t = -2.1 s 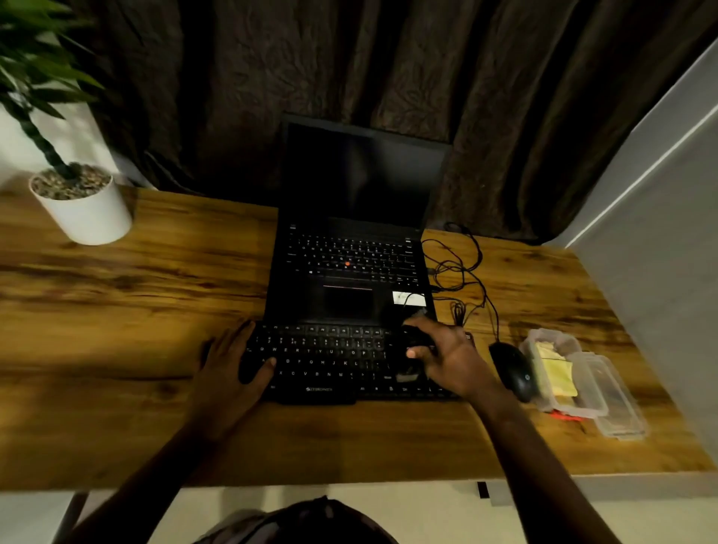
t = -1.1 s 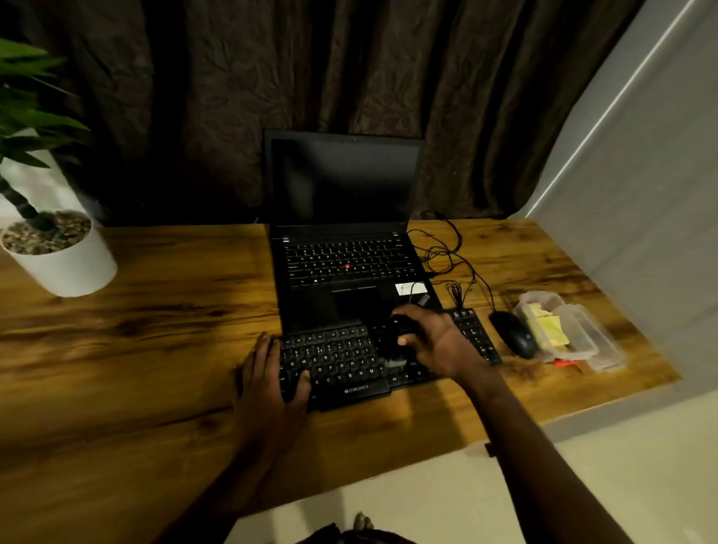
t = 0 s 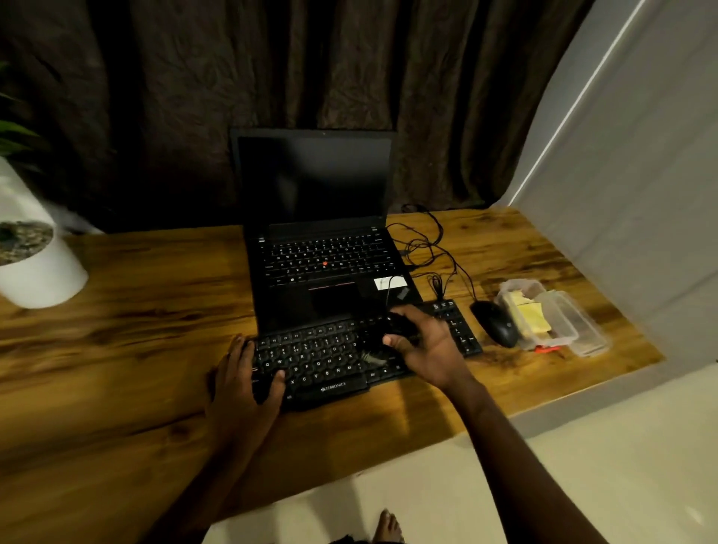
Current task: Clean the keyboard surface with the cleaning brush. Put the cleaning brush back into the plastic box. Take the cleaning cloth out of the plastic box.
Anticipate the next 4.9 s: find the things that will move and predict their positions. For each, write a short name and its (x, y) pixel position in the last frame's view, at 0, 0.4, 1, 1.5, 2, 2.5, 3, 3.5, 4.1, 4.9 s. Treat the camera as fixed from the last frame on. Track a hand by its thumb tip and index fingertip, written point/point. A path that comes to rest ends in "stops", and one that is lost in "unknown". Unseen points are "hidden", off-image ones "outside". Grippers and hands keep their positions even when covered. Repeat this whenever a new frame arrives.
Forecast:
black cleaning brush: (387, 335) (416, 328) (453, 317) (468, 344) (484, 356) (492, 358) (509, 364) stops
yellow cleaning cloth: (530, 314) (530, 314) (530, 314) (530, 314) (530, 314) (530, 314) (530, 314) (530, 314) (526, 326) (543, 280)
left hand: (280, 371)/(251, 342) (319, 359)/(298, 336) (441, 314)/(435, 307) (473, 330)/(464, 321) (491, 340)/(474, 328) (492, 338)/(489, 333) (500, 355)/(502, 350) (497, 355)/(499, 349) (536, 343)/(538, 337) (531, 292)/(521, 297)
right hand: (386, 337)/(388, 315) (424, 326)/(435, 315) (469, 329)/(482, 325) (483, 334)/(471, 327) (501, 345)/(475, 336) (496, 368)/(500, 340) (513, 374)/(513, 349) (509, 369)/(516, 353) (525, 319)/(515, 292) (540, 280)/(541, 265)

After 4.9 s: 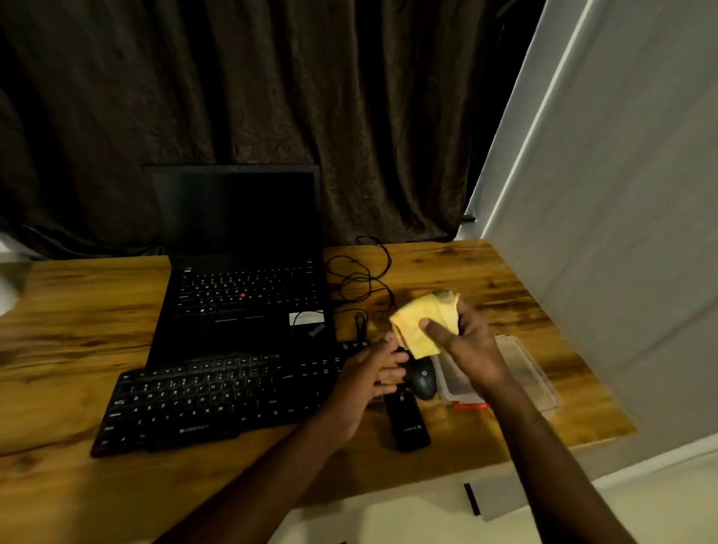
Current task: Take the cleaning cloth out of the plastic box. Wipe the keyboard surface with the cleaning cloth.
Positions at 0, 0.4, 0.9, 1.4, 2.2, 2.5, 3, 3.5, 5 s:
yellow cleaning cloth: (425, 324) (376, 348) (339, 372) (324, 381) (231, 356) (186, 368) (170, 374) (183, 375) (122, 383)
left hand: (396, 339)/(406, 343) (351, 342)/(354, 349) (325, 378)/(309, 331) (325, 388)/(289, 345) (226, 367)/(223, 359) (188, 347)/(200, 354) (183, 365)/(185, 359) (112, 449)/(123, 351) (97, 455)/(112, 351)
right hand: (425, 324)/(428, 307) (372, 369)/(373, 341) (342, 358)/(350, 342) (344, 350)/(345, 337) (234, 368)/(257, 314) (191, 367)/(214, 338) (171, 369)/(188, 359) (198, 393)/(199, 363) (144, 392)/(151, 390)

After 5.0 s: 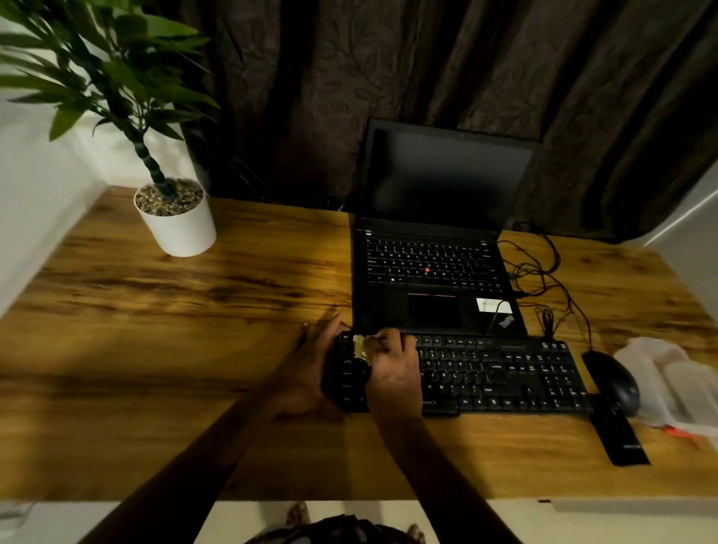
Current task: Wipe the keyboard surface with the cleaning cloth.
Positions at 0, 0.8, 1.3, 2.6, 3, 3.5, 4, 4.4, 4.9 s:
yellow cleaning cloth: (363, 348) (396, 348) (433, 348) (450, 350) (452, 358) (453, 363) (441, 360) (433, 359) (407, 356)
right hand: (381, 360)/(371, 355) (407, 360)/(400, 349) (454, 378)/(439, 350) (464, 376)/(450, 348) (466, 394)/(458, 361) (471, 396)/(459, 365) (461, 399)/(444, 360) (455, 382)/(435, 355) (426, 381)/(413, 359)

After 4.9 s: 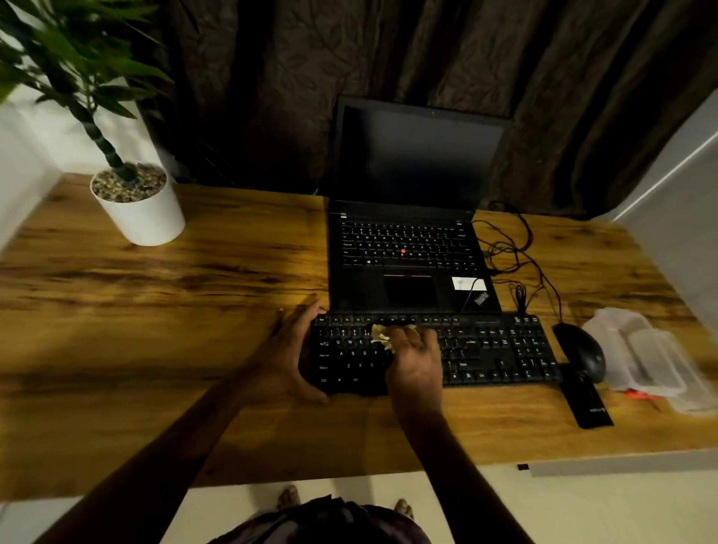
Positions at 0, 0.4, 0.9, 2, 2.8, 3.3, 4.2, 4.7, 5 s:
yellow cleaning cloth: (384, 335) (384, 335) (369, 335) (325, 338) (348, 351) (368, 351) (412, 349) (427, 349) (433, 350)
right hand: (402, 358)/(390, 338) (404, 358)/(391, 337) (378, 351)/(369, 336) (327, 359)/(324, 339) (355, 359)/(348, 350) (388, 367)/(369, 350) (434, 380)/(412, 349) (442, 375)/(424, 348) (458, 377)/(433, 350)

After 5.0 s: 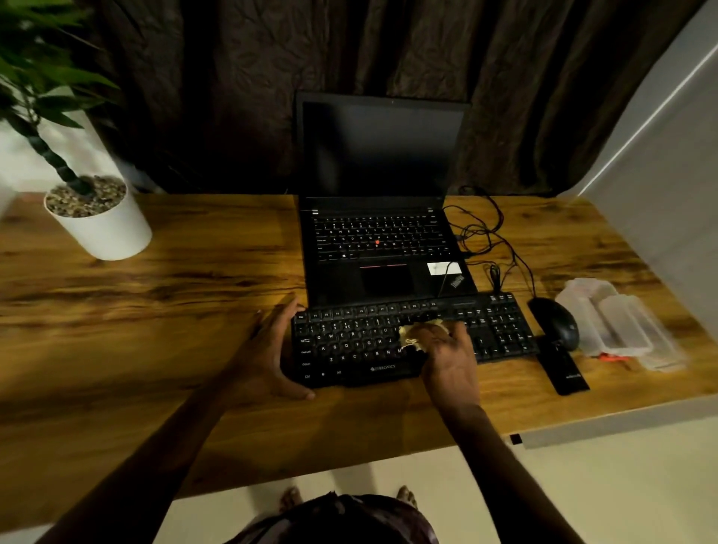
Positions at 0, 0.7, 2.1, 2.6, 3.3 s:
yellow cleaning cloth: (413, 335) (425, 328) (453, 338) (436, 342) (366, 350)
right hand: (440, 359)/(413, 335) (436, 358)/(428, 328) (470, 369)/(459, 337) (460, 374)/(442, 340) (384, 363)/(370, 352)

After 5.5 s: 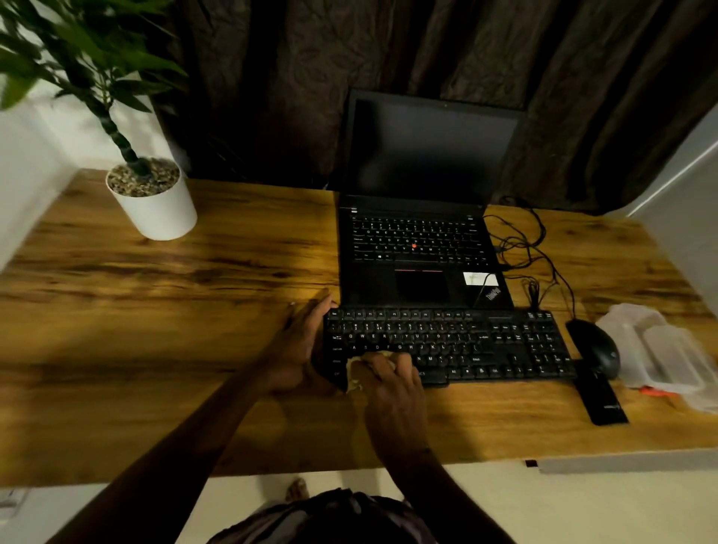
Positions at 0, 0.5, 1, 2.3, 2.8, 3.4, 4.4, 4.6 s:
yellow cleaning cloth: (358, 371) (370, 371) (385, 371) (416, 368) (425, 366) (407, 371) (414, 369) (443, 367)
right hand: (367, 378)/(358, 370) (381, 382)/(369, 373) (413, 390)/(386, 374) (449, 391)/(418, 370) (457, 386)/(430, 366) (439, 384)/(410, 369) (445, 382)/(418, 369) (474, 396)/(447, 367)

